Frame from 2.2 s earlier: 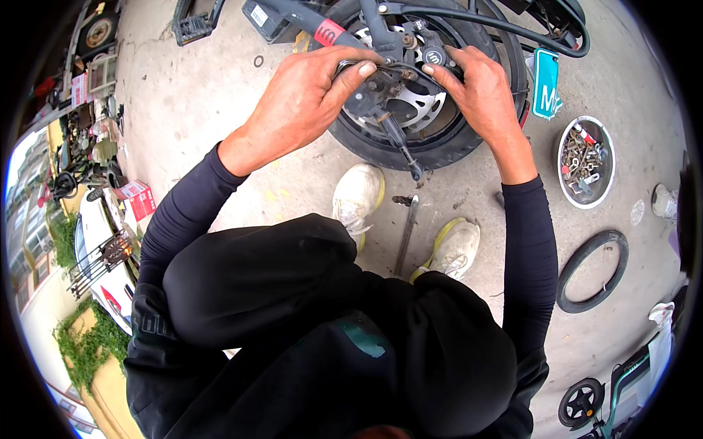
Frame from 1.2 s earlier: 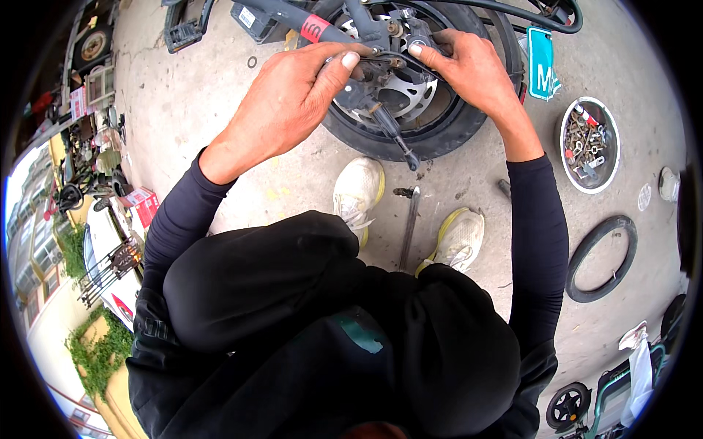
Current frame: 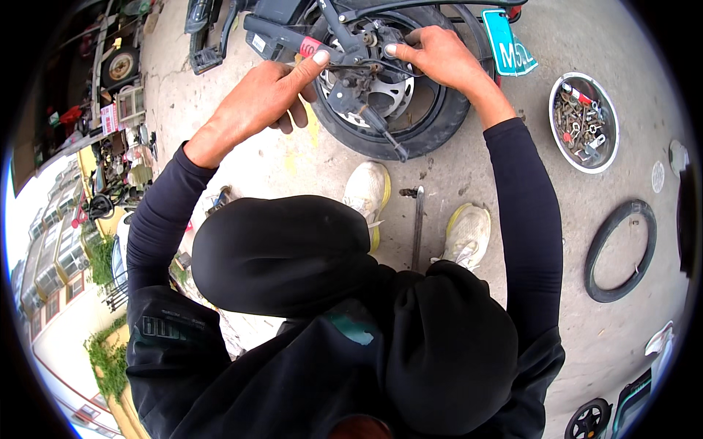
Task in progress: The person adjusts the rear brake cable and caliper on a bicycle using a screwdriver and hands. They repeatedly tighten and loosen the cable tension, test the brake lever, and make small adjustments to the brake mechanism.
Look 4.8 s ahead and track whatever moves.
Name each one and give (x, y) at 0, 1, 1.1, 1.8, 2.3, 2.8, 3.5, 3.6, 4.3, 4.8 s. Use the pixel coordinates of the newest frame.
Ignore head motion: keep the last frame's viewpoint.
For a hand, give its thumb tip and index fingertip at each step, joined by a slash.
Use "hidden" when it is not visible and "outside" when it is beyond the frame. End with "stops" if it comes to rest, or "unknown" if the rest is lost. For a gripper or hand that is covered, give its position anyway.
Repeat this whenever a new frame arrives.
L-shaped metal hex key: hidden hidden hidden hidden hidden (297, 114) (326, 137) (314, 133) stops
small metal bolt: hidden hidden hidden hidden hidden hidden (418, 52) (425, 67) hidden hidden
left hand: (320, 56)/(304, 100) (322, 89)/(328, 62) (331, 88)/(329, 52) (337, 79)/(331, 71) (332, 80)/(332, 69) (285, 126)/(296, 125) (329, 148)/(326, 138) (314, 144)/(310, 129) (421, 111)/(400, 98) (393, 99)/(397, 86)
right hand: (388, 49)/(419, 54) (386, 47)/(414, 54) (384, 48)/(414, 54) (382, 70)/(369, 55) (379, 75)/(372, 62) (390, 73)/(381, 62) (409, 58)/(411, 52) (416, 78)/(417, 70) (423, 54)/(420, 51) (416, 84)/(386, 65)

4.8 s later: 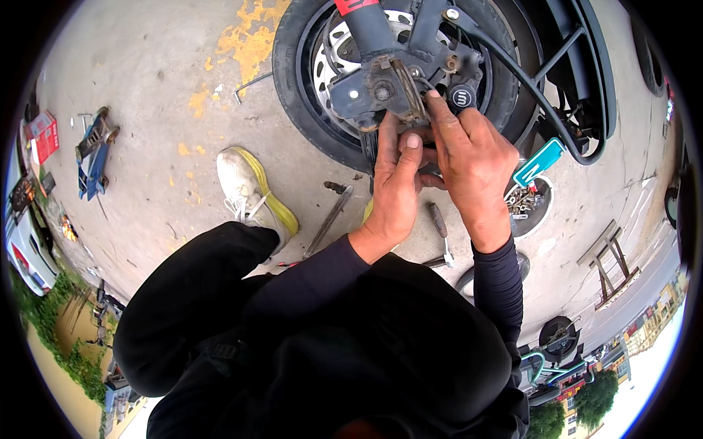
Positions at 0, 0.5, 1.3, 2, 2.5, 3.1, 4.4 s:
left hand: (410, 132)/(408, 101) (413, 133)/(412, 100) (424, 128)/(404, 91) (419, 124)/(413, 87) (410, 117)/(420, 93) (427, 129)/(434, 109) (419, 124)/(436, 127)
right hand: (439, 126)/(432, 91) (429, 122)/(430, 99) (473, 133)/(472, 127) (469, 105)/(447, 87) (448, 95)/(434, 73) (450, 106)/(443, 89) (444, 147)/(463, 126)

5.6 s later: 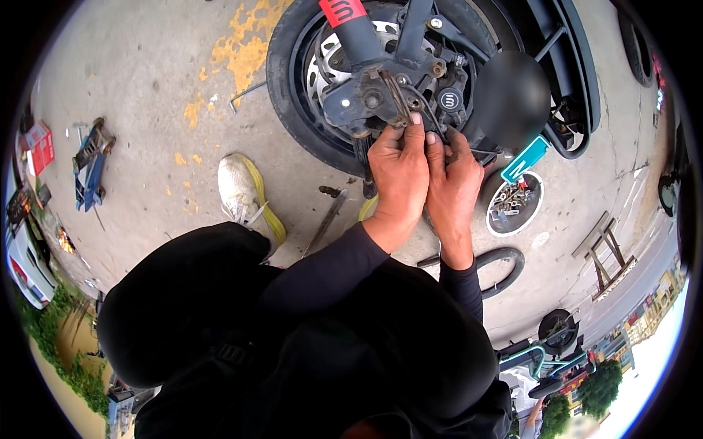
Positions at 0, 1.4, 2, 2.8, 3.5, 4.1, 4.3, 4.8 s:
left hand: (414, 112)/(427, 130) (412, 109)/(424, 114) (412, 115)/(420, 116) (461, 187)/(472, 171) (465, 176)/(466, 163) (470, 182)/(470, 175) (469, 185)/(472, 175) (471, 193)/(484, 179)
right hand: (432, 136)/(442, 128) (432, 132)/(441, 132) (436, 135)/(446, 124) (473, 178)/(467, 153) (505, 164)/(474, 153) (501, 168)/(485, 155) (496, 164)/(480, 152) (495, 182)/(476, 156)

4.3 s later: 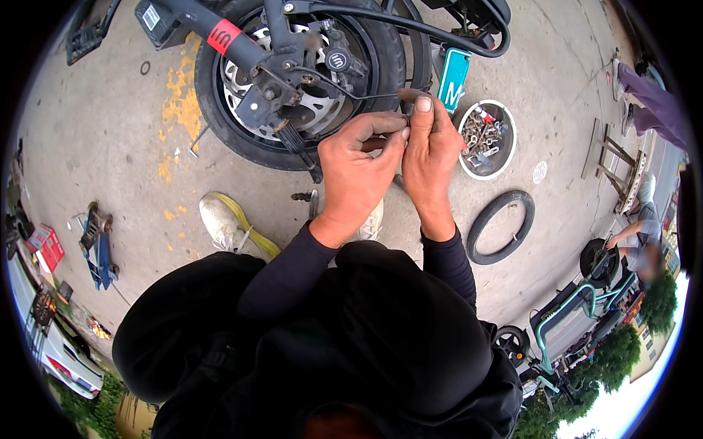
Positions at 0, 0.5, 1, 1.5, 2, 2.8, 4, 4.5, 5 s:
left hand: (404, 130)/(403, 119) (409, 137)/(412, 115) (384, 126)/(381, 102) (325, 98)/(333, 94) (323, 91)/(340, 102) (327, 89)/(338, 107) (333, 96)/(345, 90) stops
right hand: (420, 97)/(405, 96) (424, 113)/(402, 101) (405, 113)/(388, 111) (367, 106)/(370, 96) (361, 104)/(363, 91) (360, 107)/(359, 100) (339, 97)/(323, 74) (336, 97)/(314, 74) (336, 97)/(315, 75)

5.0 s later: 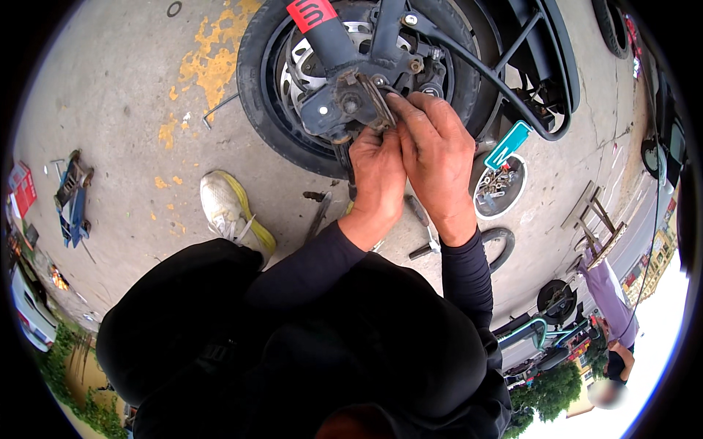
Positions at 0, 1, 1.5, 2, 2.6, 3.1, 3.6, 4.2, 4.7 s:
left hand: (392, 117)/(404, 111) (391, 113)/(401, 108) (390, 109)/(400, 100) (390, 110)/(399, 102) (390, 107)/(400, 103) (388, 102)/(397, 99) (388, 107)/(399, 109) (387, 100)/(393, 91) (387, 101)/(393, 89)

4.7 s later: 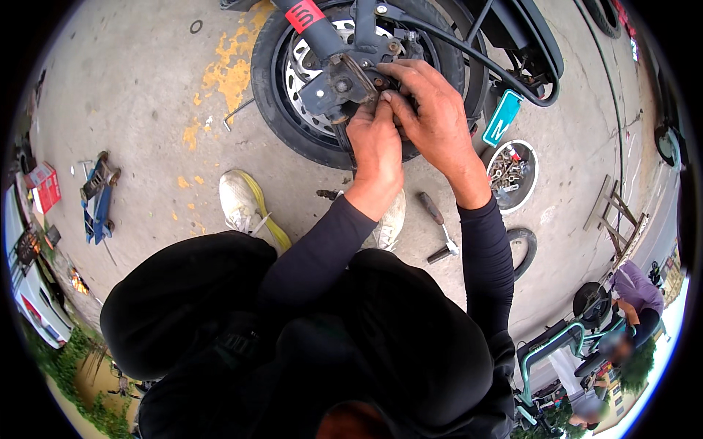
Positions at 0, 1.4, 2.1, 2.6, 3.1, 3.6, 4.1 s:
L-shaped metal hex key: (238, 109) hidden (248, 122) (228, 143) (429, 93) (409, 74) hidden
left hand: (383, 90)/(389, 82) (237, 101)/(249, 109) (235, 123)/(235, 113) (223, 154)/(222, 148) (413, 97)/(424, 86) (387, 80)/(398, 70) (376, 73)/(360, 68)
right hand: (391, 95)/(385, 68) (436, 96)/(442, 77) (410, 127)/(419, 103) (401, 156)/(404, 132) (490, 132)/(449, 143) (436, 75)/(440, 69) (410, 68)/(415, 59)

